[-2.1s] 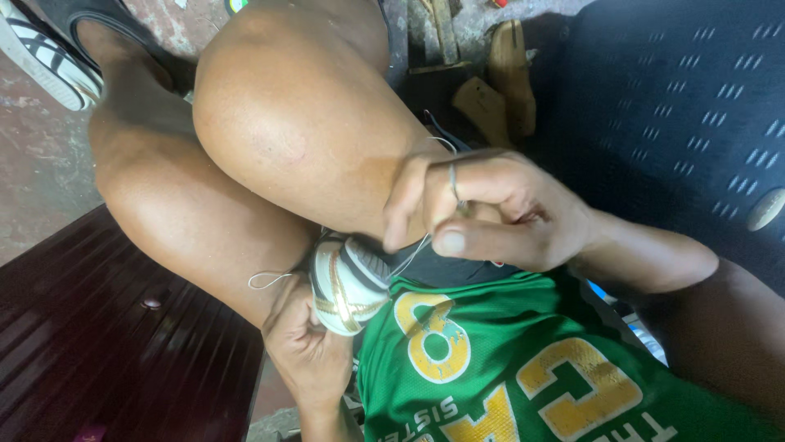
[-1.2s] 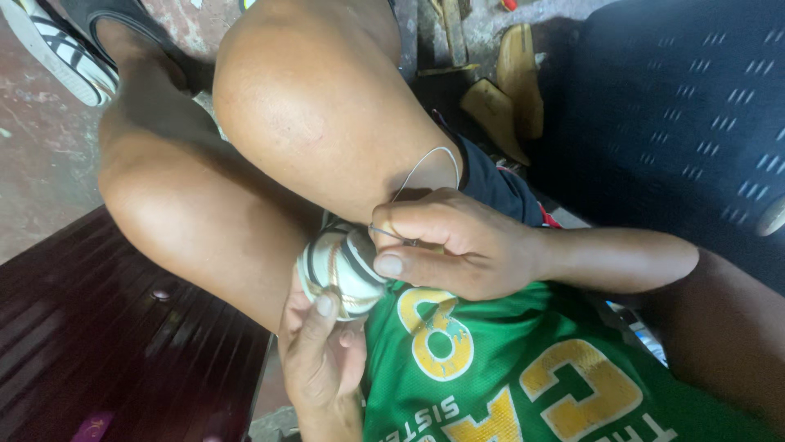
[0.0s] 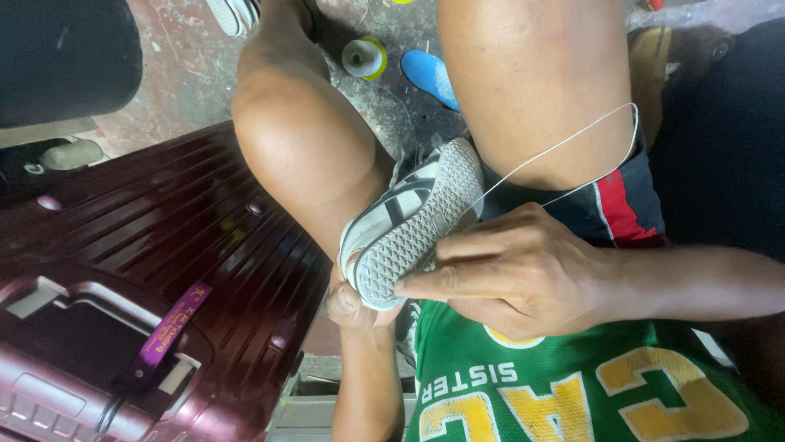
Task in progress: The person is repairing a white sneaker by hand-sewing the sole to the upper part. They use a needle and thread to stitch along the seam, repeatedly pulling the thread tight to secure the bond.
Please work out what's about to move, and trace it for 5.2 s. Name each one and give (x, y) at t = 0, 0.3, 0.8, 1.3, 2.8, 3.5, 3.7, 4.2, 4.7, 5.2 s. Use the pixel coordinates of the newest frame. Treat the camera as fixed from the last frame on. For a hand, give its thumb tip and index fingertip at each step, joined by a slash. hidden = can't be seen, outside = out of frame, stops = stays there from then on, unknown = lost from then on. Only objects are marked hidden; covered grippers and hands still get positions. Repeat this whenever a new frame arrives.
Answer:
white sneaker with black stripes: (408, 223) (404, 222) (410, 218) (418, 213) (419, 196) (411, 213) (415, 204) (406, 213) (433, 215) (427, 224)
white thread: (564, 141) (553, 142) (510, 147) (510, 147) (428, 241) (543, 138) (551, 135) (523, 141) (513, 144) (504, 148)
left hand: (346, 297)/(381, 224) (354, 291)/(383, 217) (448, 255)/(433, 232) (459, 247)/(443, 223) (392, 259)/(417, 260) (452, 239)/(441, 222) (455, 247)/(446, 243) (434, 265)/(439, 265) (440, 241)/(445, 216) (424, 241)/(430, 221)
right hand: (445, 303)/(405, 280) (454, 303)/(409, 277) (510, 245)/(472, 222) (503, 251)/(472, 219) (464, 251)/(453, 224) (482, 250)/(460, 225) (478, 247)/(458, 220) (477, 244)/(450, 213) (489, 250)/(473, 191) (517, 228)/(494, 216)

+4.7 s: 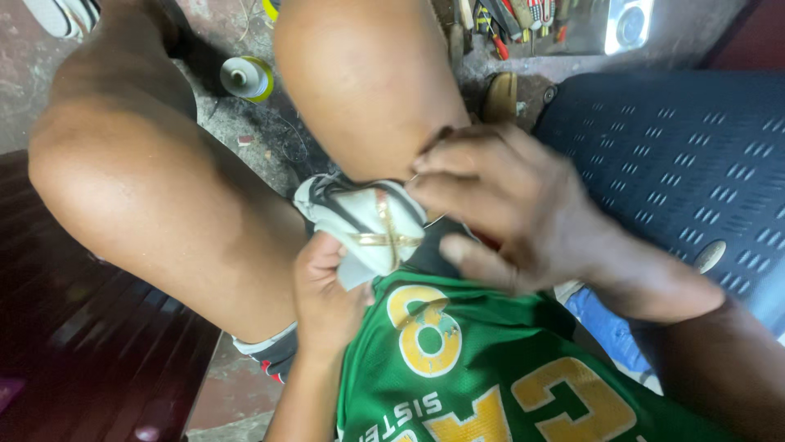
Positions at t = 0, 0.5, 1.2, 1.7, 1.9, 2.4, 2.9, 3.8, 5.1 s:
white sneaker with black stripes: (365, 225) (361, 233) (368, 241) (367, 225) (366, 234) (365, 250) (370, 239) (356, 243) (362, 245)
wooden-handled stitching awl: hidden hidden hidden hidden hidden (432, 239) (440, 229) (419, 248) (435, 223)
white thread: (460, 140) (451, 144) (451, 144) (451, 144) (451, 144) (451, 144) (451, 144) (451, 144) (444, 134)
left hand: (374, 251)/(377, 225) (355, 254)/(360, 232) (375, 273)/(378, 254) (372, 280)/(370, 245) (364, 272)/(368, 247) (331, 270)/(361, 253) (363, 266)/(374, 261) (368, 262)/(366, 257) (362, 266)/(365, 249)
right hand: (443, 246)/(419, 190) (456, 229)/(433, 219) (467, 233)/(430, 229) (446, 246)/(448, 228) (432, 252)/(451, 220) (463, 241)/(444, 234) (468, 237)/(448, 226) (456, 261)/(432, 241) (429, 260)/(474, 216)

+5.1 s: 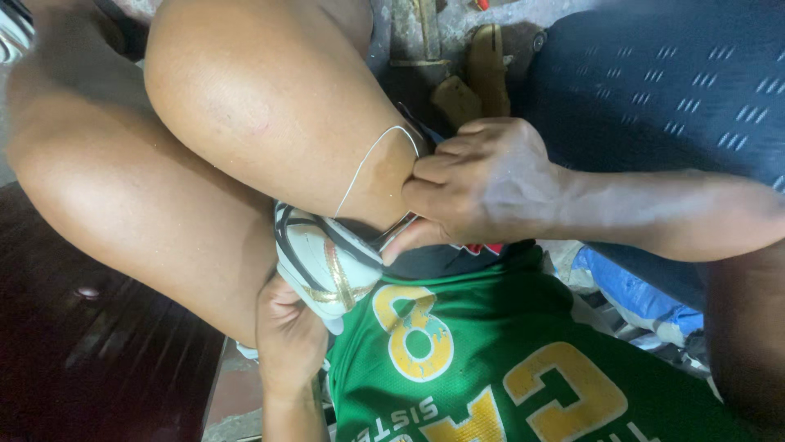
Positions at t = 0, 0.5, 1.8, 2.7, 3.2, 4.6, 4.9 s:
white sneaker with black stripes: (325, 262) (302, 252) (302, 252) (302, 252) (302, 252) (332, 257) (328, 255)
wooden-handled stitching awl: (399, 228) hidden (415, 268) hidden hidden (416, 241) (417, 237)
white thread: (378, 141) (385, 144) (369, 178) (355, 185) (388, 273) (246, 317) (258, 295)
left hand: (338, 276)/(338, 257) (252, 335)/(247, 324) (312, 311)/(288, 276) (394, 300)/(273, 246) (242, 303)/(236, 295) (193, 333)/(194, 383) (212, 315)/(187, 318)
right hand: (401, 264)/(444, 211) (415, 242)/(443, 203) (403, 310)/(411, 304) (450, 192)/(420, 164) (407, 273)/(342, 241) (373, 281)/(339, 236) (379, 276)/(342, 224)

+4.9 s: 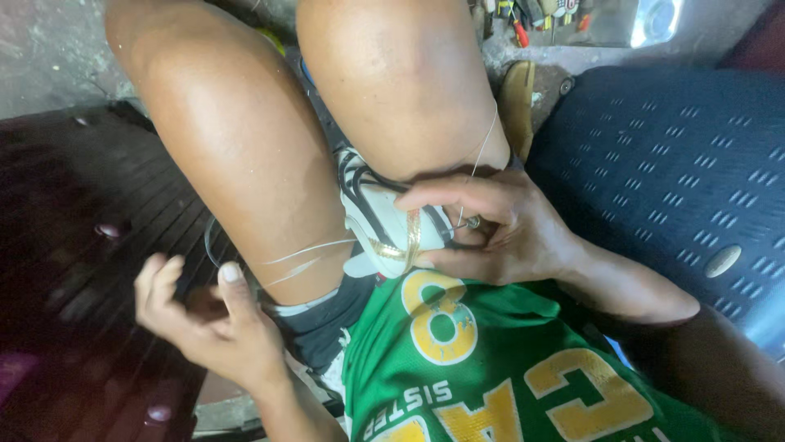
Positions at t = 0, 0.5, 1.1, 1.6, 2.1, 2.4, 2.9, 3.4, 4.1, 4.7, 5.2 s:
white sneaker with black stripes: (390, 223) (387, 224) (364, 228) (374, 234) (392, 242) (360, 224) (347, 228) (338, 223) (327, 219) (312, 218) (325, 211)
wooden-handled stitching awl: (472, 222) (465, 223) (493, 206) (522, 190) (490, 175) (530, 112) (599, 5) (598, 126) hidden hidden hidden
white thread: (294, 260) (278, 263) (278, 263) (452, 224) (446, 242) (488, 148) (470, 128) (473, 114) (398, 113) stops
left hand: (243, 273)/(217, 272) (385, 250)/(366, 260) (366, 246)/(364, 237) (367, 261)/(368, 232) (384, 274)/(387, 236) (378, 264)/(355, 234) (271, 299)/(295, 228) (263, 292)/(289, 221) (275, 289)/(293, 217) (334, 262)/(299, 195) (362, 250)/(322, 196)
right hand: (425, 256)/(403, 198) (421, 263)/(395, 187) (463, 283)/(436, 172) (488, 209)/(495, 216) (469, 186)/(468, 218) (484, 199)/(461, 226) (548, 11)/(561, 13) (625, 117)/(572, 109) (395, 290)/(344, 274) (421, 269)/(372, 235) (427, 227)/(395, 218)

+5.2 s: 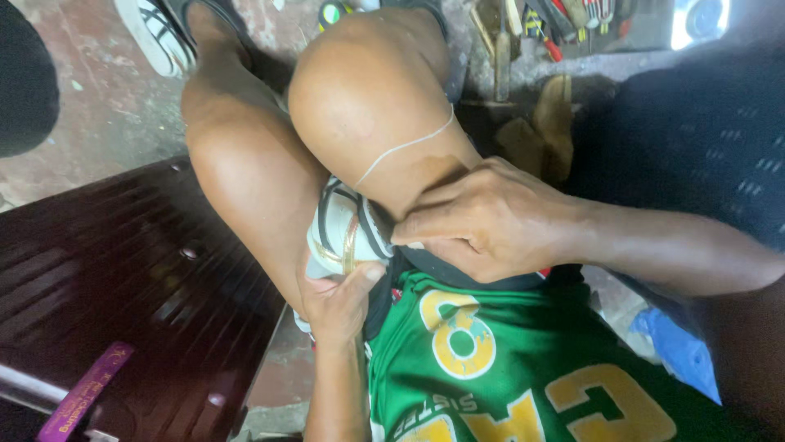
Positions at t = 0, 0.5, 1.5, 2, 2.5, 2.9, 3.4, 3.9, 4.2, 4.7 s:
white sneaker with black stripes: (348, 230) (350, 224) (358, 219) (357, 214) (379, 209) (390, 206) (393, 207) (382, 211) (378, 209) (367, 223)
white thread: (405, 146) (405, 146) (405, 146) (405, 146) (290, 267) (309, 249) (340, 280) (400, 152) (406, 144) (398, 137)
left hand: (382, 264)/(349, 216) (377, 262)/(355, 222) (400, 248)/(386, 226) (389, 255)/(377, 236) (231, 300)/(208, 287) (347, 260)/(335, 264) (358, 276)/(357, 275) (389, 236)/(395, 240) (381, 227)/(386, 256) (377, 251)/(397, 239)
right hand: (432, 243)/(400, 235) (438, 239)/(405, 229) (436, 243)/(408, 219) (432, 235)/(416, 221) (464, 214)/(450, 204) (483, 208)/(470, 196) (487, 209)/(480, 199) (476, 217)/(467, 204) (469, 220)/(460, 208) (455, 227)/(437, 219)

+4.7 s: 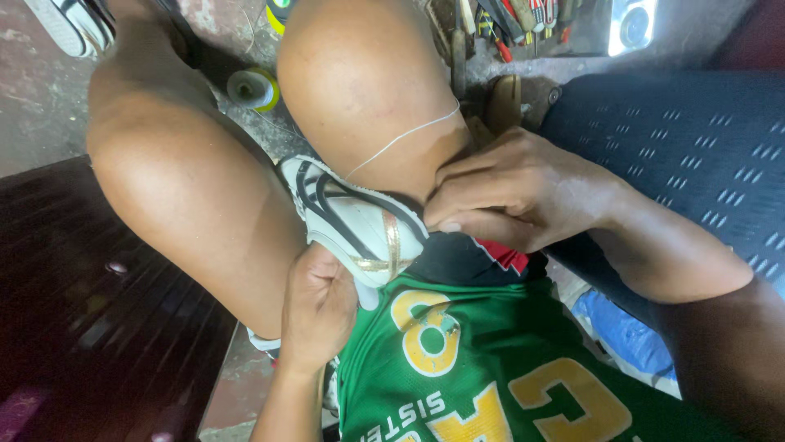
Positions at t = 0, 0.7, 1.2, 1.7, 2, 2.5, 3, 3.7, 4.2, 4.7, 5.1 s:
white sneaker with black stripes: (356, 223) (350, 221) (358, 233) (349, 241) (362, 226) (362, 226) (362, 226) (362, 226) (362, 226) (362, 226) (350, 248)
white thread: (405, 134) (405, 134) (405, 134) (448, 214) (438, 229) (400, 278) (303, 272) (385, 282) (431, 192) (440, 262) (428, 170)
left hand: (356, 253)/(378, 240) (360, 253)/(369, 245) (359, 258)/(368, 253) (332, 270)/(339, 251) (252, 293)/(241, 280) (364, 281)/(350, 282) (257, 304)/(240, 287) (421, 296)/(351, 233) (431, 300)/(329, 232) (292, 293)/(287, 280) (334, 270)/(319, 261)
right hand: (449, 226)/(431, 219) (438, 245)/(427, 229) (430, 255)/(443, 224) (468, 207)/(525, 176) (460, 249)/(505, 208) (434, 320)/(424, 264) (385, 277)/(383, 264) (386, 275)/(392, 263) (493, 203)/(472, 168) (465, 271)/(412, 232) (381, 298)/(344, 220)

